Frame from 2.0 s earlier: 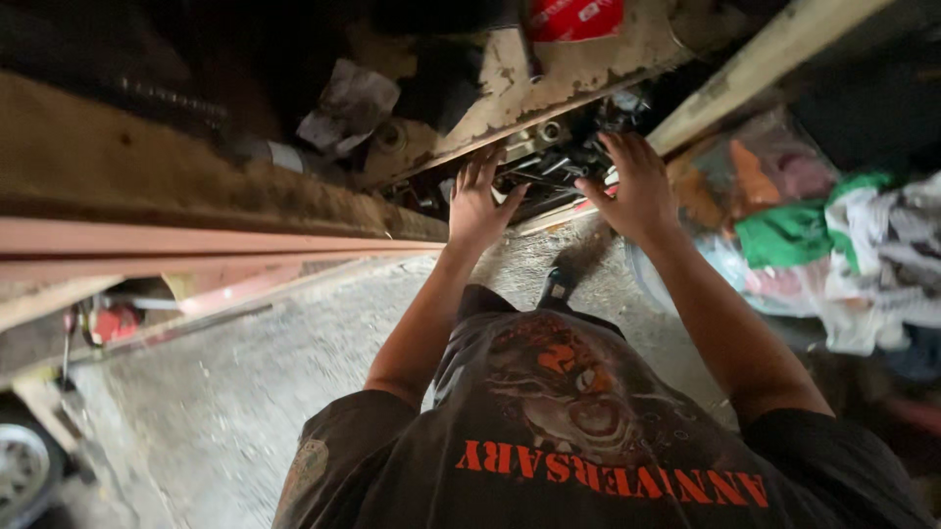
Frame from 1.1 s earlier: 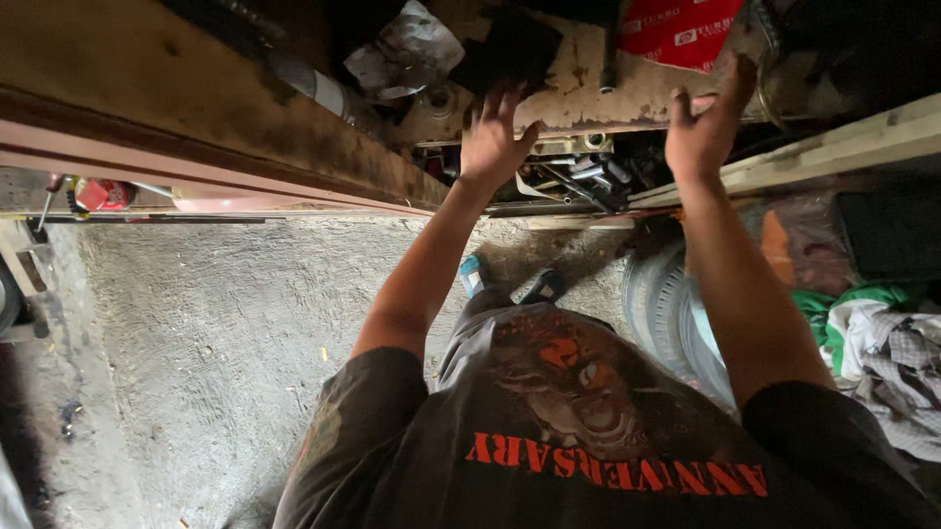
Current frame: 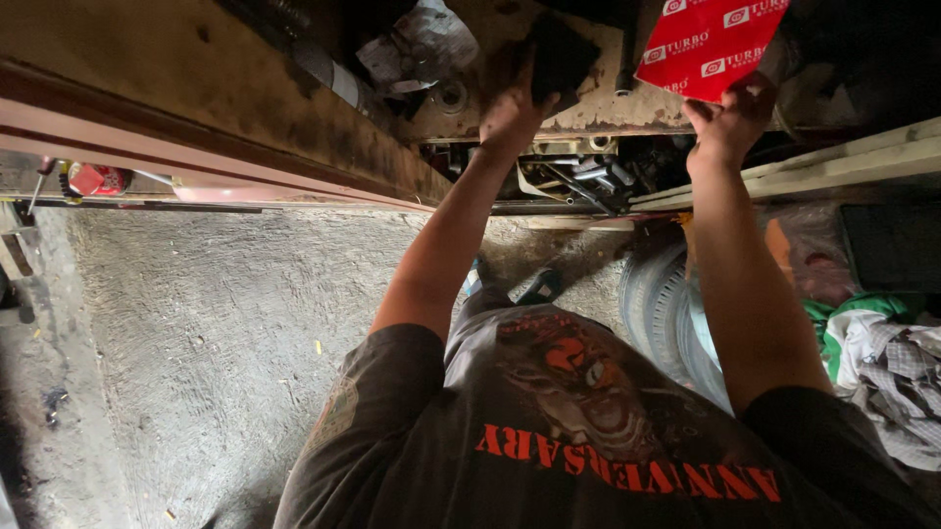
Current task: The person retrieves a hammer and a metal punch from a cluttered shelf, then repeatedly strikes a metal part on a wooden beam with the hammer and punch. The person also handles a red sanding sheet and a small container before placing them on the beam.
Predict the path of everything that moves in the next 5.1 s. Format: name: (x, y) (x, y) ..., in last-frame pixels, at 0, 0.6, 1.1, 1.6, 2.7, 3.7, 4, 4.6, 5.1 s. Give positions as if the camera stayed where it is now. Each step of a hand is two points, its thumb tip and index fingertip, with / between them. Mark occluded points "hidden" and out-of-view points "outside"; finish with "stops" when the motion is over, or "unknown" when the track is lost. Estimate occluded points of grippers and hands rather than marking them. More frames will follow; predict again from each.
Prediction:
red sandpaper sheet with white logos: (710, 41) (706, 54) (698, 56) (696, 74) (639, 109) (500, 223) (424, 213) (306, 196) (234, 178)
dark gray sandpaper pieces: (559, 59) (561, 72) (557, 73) (557, 78) (523, 134) (396, 246) (337, 253) (248, 269) (208, 263)
left hand: (560, 99)/(530, 47) (572, 99)/(533, 21) (567, 94)/(543, 73) (571, 88)/(521, 41) (523, 142)/(505, 114) (411, 248)/(401, 227) (361, 251)/(347, 233) (278, 269)/(264, 264) (239, 268)/(230, 268)
right hand: (766, 74)/(766, 61) (731, 78)/(733, 69) (714, 93)/(729, 80) (704, 109)/(724, 90) (659, 157)/(675, 139) (548, 262)/(560, 241) (485, 241)/(494, 216) (381, 206)/(379, 181) (303, 171)/(288, 148)

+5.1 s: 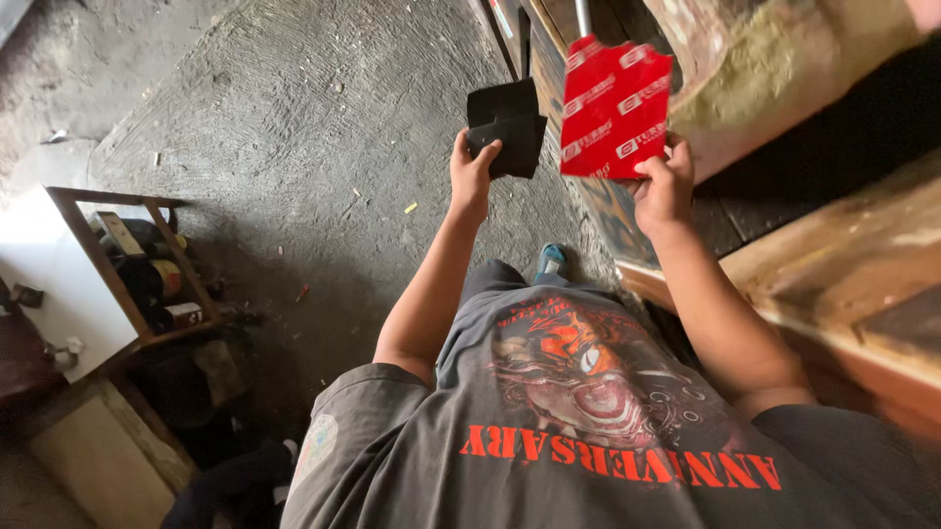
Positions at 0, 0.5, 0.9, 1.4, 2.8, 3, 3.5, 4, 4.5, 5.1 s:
red sandpaper sheet with white logos: (616, 112) (556, 12) outside outside outside outside outside stops
dark gray sandpaper pieces: (506, 128) (453, 37) outside outside outside outside outside outside stops
left hand: (497, 141)/(487, 127) (463, 73)/(458, 63) (443, 3)/outside outside outside outside outside outside (503, 0)/outside (513, 13)/outside
right hand: (645, 163)/(655, 128) (607, 83)/(611, 57) (577, 44)/(587, 20) outside outside outside outside outside (518, 31)/(540, 32) (508, 23)/(531, 21)

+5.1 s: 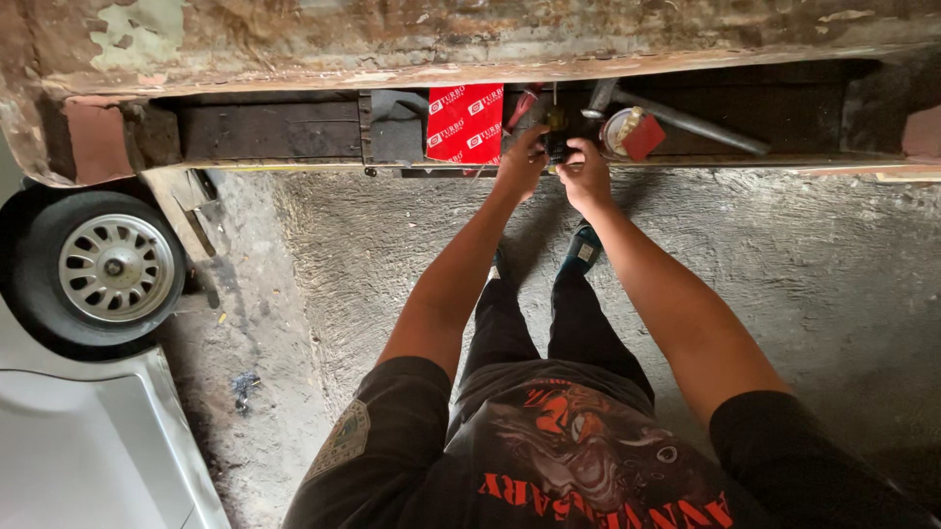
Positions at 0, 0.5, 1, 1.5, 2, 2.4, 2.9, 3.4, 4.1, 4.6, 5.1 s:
yellow and black screwdriver used as a punch: (557, 140) (553, 167) (562, 190) (578, 200) (590, 174) (581, 175) (577, 164) (598, 189) (601, 150) (602, 179) (716, 127)
metal hammer: (676, 119) (676, 119) (676, 119) (676, 119) (676, 119) (663, 120) (662, 127) (669, 131) (688, 136) (719, 162) (834, 195)
left hand: (553, 154)/(551, 119) (540, 185)/(561, 139) (562, 202)/(570, 166) (575, 207)/(581, 175) (571, 184)/(562, 154) (558, 186)/(548, 159) (560, 172)/(548, 144) (580, 200)/(574, 171) (579, 167)/(573, 141) (579, 194)/(569, 165) (665, 145)/(660, 105)
right hand: (554, 162)/(564, 138) (560, 174)/(564, 153) (576, 189)/(573, 177) (599, 206)/(590, 187) (659, 139)/(675, 109) (652, 138)/(660, 115) (657, 152)/(669, 146) (658, 159)/(674, 141) (674, 177)/(691, 167) (685, 208)/(697, 205) (743, 241)/(749, 235)

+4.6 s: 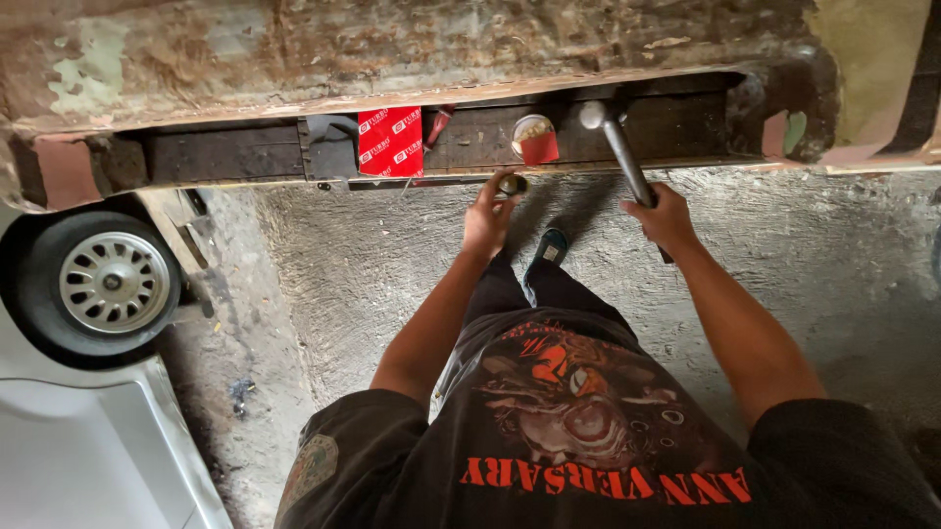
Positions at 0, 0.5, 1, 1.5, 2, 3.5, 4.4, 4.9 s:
yellow and black screwdriver used as a punch: (510, 185) (580, 132) (673, 116) (731, 114) (754, 99) (745, 120) (756, 133) (763, 138)
metal hammer: (628, 165) (710, 192) (791, 185) (800, 221) (807, 196) (837, 185) (878, 185) (897, 218)
left hand: (519, 197)/(508, 171) (588, 150)/(582, 113) (673, 138)/(688, 97) (721, 133)/(755, 99) (742, 120)/(777, 84) (741, 141)/(763, 97) (748, 154)/(775, 110) (751, 158)/(779, 117)
right hand: (625, 207)/(638, 203) (671, 236)/(677, 230) (709, 238)/(721, 236) (709, 271)/(717, 269) (717, 261)/(721, 259) (759, 257)/(784, 253) (773, 259)/(783, 252) (781, 283)/(812, 270)

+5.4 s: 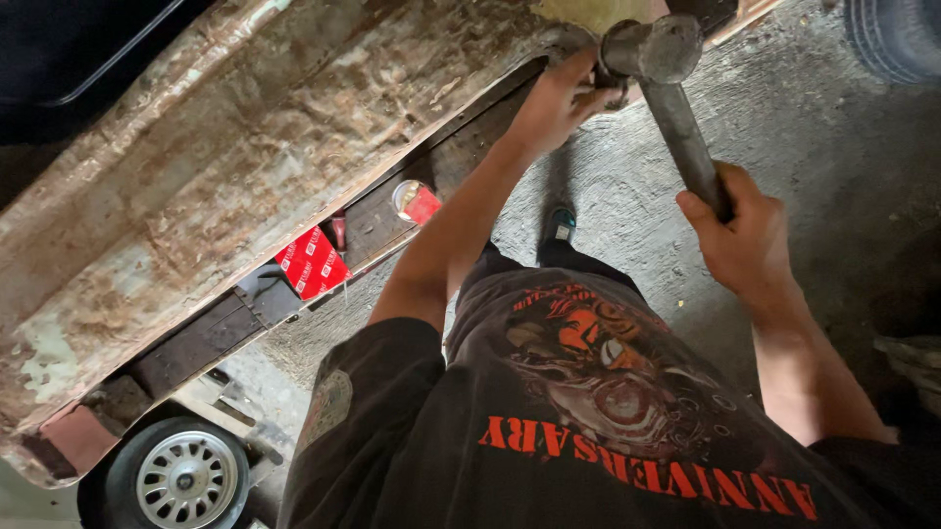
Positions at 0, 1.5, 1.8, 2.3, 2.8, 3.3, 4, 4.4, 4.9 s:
yellow and black screwdriver used as a punch: (606, 73) (600, 75) (604, 86) (611, 83) (595, 75) (597, 88) (587, 93) (570, 85) (573, 94)
metal hammer: (678, 123) (678, 123) (659, 124) (664, 153) (675, 148) (683, 132) (659, 136) (659, 143) (667, 127)
left hand: (610, 97)/(611, 52) (608, 98)/(610, 51) (613, 107)/(610, 59) (619, 105)/(622, 61) (600, 97)/(601, 56) (613, 103)/(608, 71) (614, 101)/(600, 57) (598, 101)/(585, 66) (604, 97)/(595, 69)
right hand: (682, 199)/(701, 174) (688, 197)/(707, 174) (661, 194)/(678, 181) (648, 218)/(674, 199) (660, 216)/(666, 206) (675, 200)/(676, 195) (673, 195)/(692, 177) (683, 208)/(698, 187) (683, 196)/(698, 176)

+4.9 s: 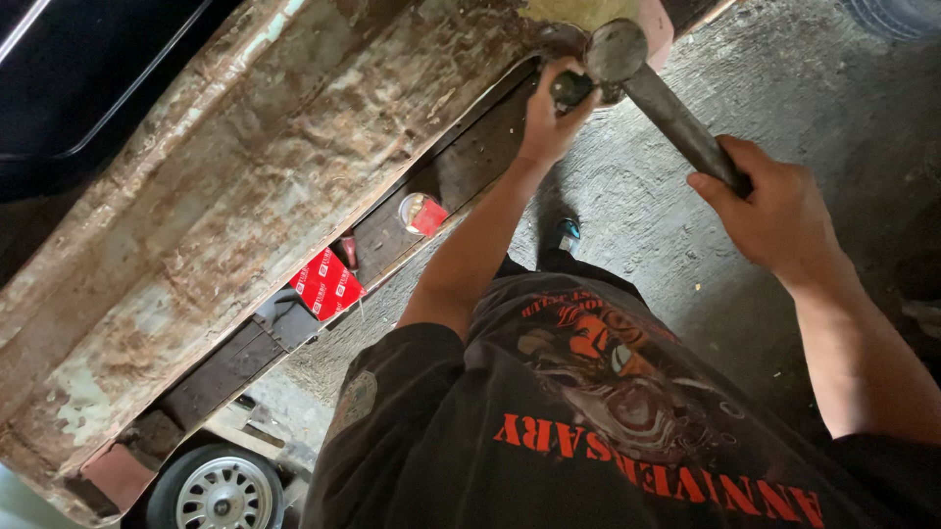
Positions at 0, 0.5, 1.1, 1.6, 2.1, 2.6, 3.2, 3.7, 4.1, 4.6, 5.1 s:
yellow and black screwdriver used as a punch: (570, 90) hidden hidden hidden hidden hidden (582, 84) (574, 79) (570, 79) (585, 76) (567, 59)
metal hammer: (670, 115) (630, 127) (633, 123) (630, 116) (640, 126) (647, 130) (666, 109) (679, 85) (681, 86) (675, 85) (657, 77)
left hand: (602, 89)/(590, 63) (604, 94)/(597, 62) (614, 88)/(607, 59) (620, 93)/(613, 62) (618, 91)/(617, 58) (611, 102)/(607, 64) (612, 94)/(600, 38) (605, 85)/(594, 53) (604, 83)/(587, 52) (620, 85)/(605, 52) (609, 48)/(582, 25)
right hand: (694, 183)/(708, 161) (668, 186)/(683, 155) (671, 184)/(684, 168) (668, 178)/(680, 152) (676, 187)/(691, 157) (682, 185)/(699, 148) (693, 176)/(696, 148) (704, 163)/(703, 135) (706, 163)/(705, 143) (697, 162)/(705, 132) (690, 144)/(710, 109)

